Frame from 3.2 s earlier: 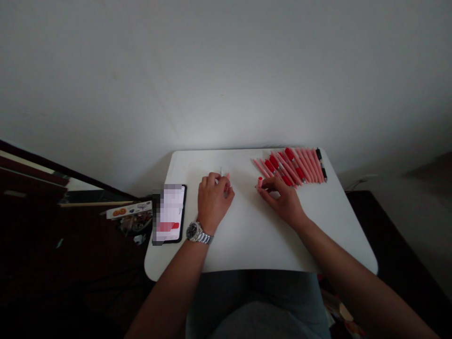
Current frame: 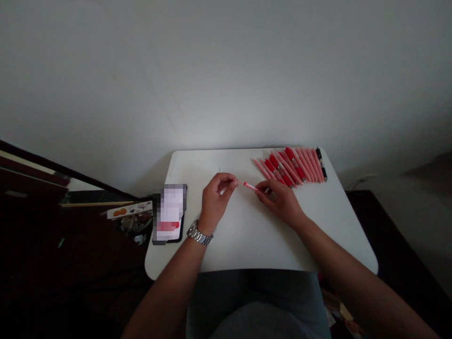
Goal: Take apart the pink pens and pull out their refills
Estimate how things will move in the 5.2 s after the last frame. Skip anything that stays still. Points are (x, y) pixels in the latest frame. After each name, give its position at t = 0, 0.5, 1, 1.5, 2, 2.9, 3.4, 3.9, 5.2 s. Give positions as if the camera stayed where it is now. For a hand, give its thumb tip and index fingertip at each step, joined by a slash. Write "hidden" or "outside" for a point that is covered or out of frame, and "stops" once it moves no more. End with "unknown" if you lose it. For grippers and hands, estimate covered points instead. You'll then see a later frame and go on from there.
white pen refill: hidden hidden hidden hidden hidden (218, 175) (216, 177) (220, 177) (228, 177)
left hand: (237, 182)/(234, 180) (241, 185)/(241, 182) (242, 188)/(244, 186) (241, 187)/(244, 183) (221, 179)/(223, 175) (216, 184)/(215, 186) (215, 184)/(214, 186) (219, 178)/(218, 179) (230, 179)/(229, 177)

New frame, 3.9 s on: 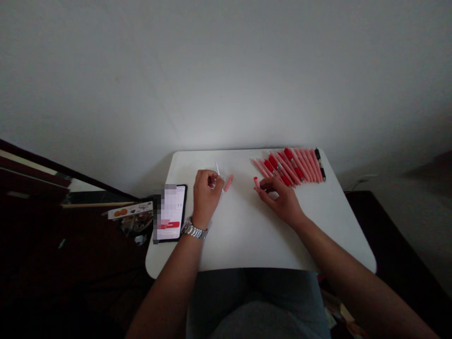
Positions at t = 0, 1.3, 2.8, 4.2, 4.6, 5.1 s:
pink pen upper barrel: (257, 184) (253, 189) (255, 189) (262, 182) (268, 179) (267, 178)
white pen refill: (220, 177) (228, 177) (236, 182) (228, 176) stops
left hand: (219, 179)/(218, 179) (230, 179)/(228, 177) (239, 183)/(239, 182) (227, 177)/(228, 177) stops
right hand: (258, 190)/(260, 188) (259, 193)/(258, 192) (259, 193)/(257, 191) (260, 188)/(265, 180) (265, 185)/(273, 173) (264, 185)/(269, 179)

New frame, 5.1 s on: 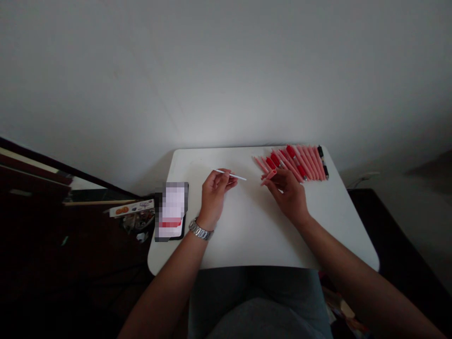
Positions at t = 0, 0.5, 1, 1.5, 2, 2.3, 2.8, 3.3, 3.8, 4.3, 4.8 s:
pink pen upper barrel: (269, 176) (264, 177) (260, 185) (261, 188) (262, 190) (262, 189) (264, 183) (267, 181) (265, 181) stops
white pen refill: (230, 174) (230, 175) (233, 175) (239, 179) (242, 180) (243, 179) (246, 174) (250, 171) (248, 171) (247, 172) (245, 175)
left hand: (228, 174)/(230, 174) (228, 174)/(230, 174) (230, 176)/(232, 174) (240, 182)/(243, 180) (242, 183)/(246, 182) (241, 181)/(244, 178) (228, 174)/(232, 172) (225, 180)/(226, 176) (225, 181)/(229, 172) (222, 180)/(227, 178) (219, 175)/(224, 171)
right hand: (266, 183)/(271, 176) (263, 185)/(264, 179) (261, 187)/(256, 184) (259, 190)/(252, 185) (258, 191)/(252, 188) (257, 190)/(252, 187) (264, 185)/(260, 181) (266, 183)/(262, 178) (265, 183)/(262, 180) (264, 183)/(261, 180) (263, 186)/(259, 182)

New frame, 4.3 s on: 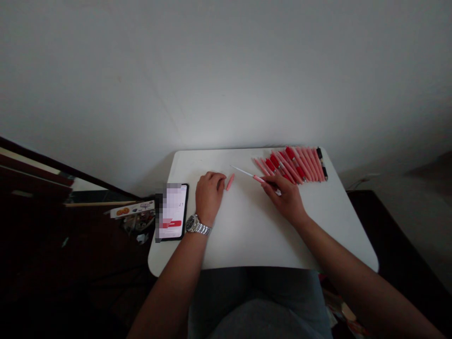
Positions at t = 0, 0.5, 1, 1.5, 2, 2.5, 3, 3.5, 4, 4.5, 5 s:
pink pen tapered lower barrel: (230, 181) (230, 181) (230, 181) (230, 181) (230, 181) (230, 181) (230, 181) (231, 181) (220, 173) (214, 169) (216, 169)
left hand: (222, 181)/(227, 179) (220, 176)/(224, 173) (219, 172)/(219, 169) (222, 173)/(222, 171) (227, 175)/(225, 171) (230, 177)/(225, 171) (224, 179)/(224, 175) (234, 182)/(233, 179) (223, 173)/(222, 172) (214, 169)/(212, 169) (215, 169)/(214, 171)

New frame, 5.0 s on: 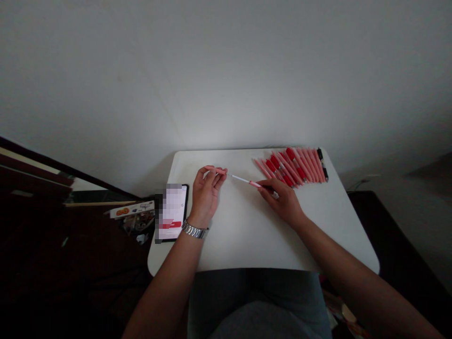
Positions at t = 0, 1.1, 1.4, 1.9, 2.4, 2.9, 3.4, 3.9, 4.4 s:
pink pen tapered lower barrel: (216, 169) (231, 176) (235, 178) (238, 180) (239, 182) (240, 182) (241, 183) (240, 181) (237, 179)
left hand: (215, 170)/(214, 172) (232, 178)/(229, 178) (237, 182)/(234, 179) (240, 183)/(242, 182) (241, 184)/(243, 183) (242, 185)/(243, 184) (244, 187)/(246, 183) (241, 183)/(243, 182) (238, 180)/(240, 179)

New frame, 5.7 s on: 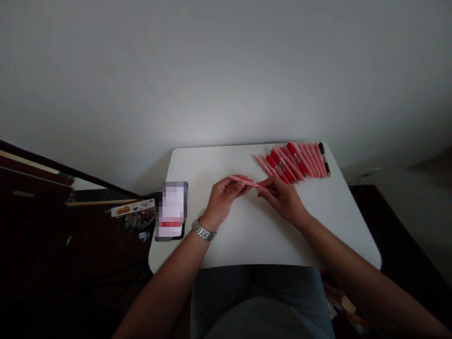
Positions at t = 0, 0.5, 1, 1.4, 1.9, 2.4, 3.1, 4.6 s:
pink pen tapered lower barrel: (242, 181) (242, 180) (242, 180) (243, 181) (242, 180) (242, 181) (234, 176) (223, 172)
left hand: (244, 184)/(247, 181) (245, 182)/(247, 181) (244, 183)/(247, 181) (245, 184)/(248, 181) (246, 184)/(249, 182) (247, 185)/(249, 185) (235, 177)/(239, 178) (226, 172)/(225, 170)
right hand: (258, 191)/(260, 190) (257, 191)/(259, 188) (258, 191)/(262, 192) (259, 192)/(265, 191) (257, 191)/(262, 191) (257, 192)/(259, 199) (257, 192)/(252, 195) (264, 188)/(257, 179)

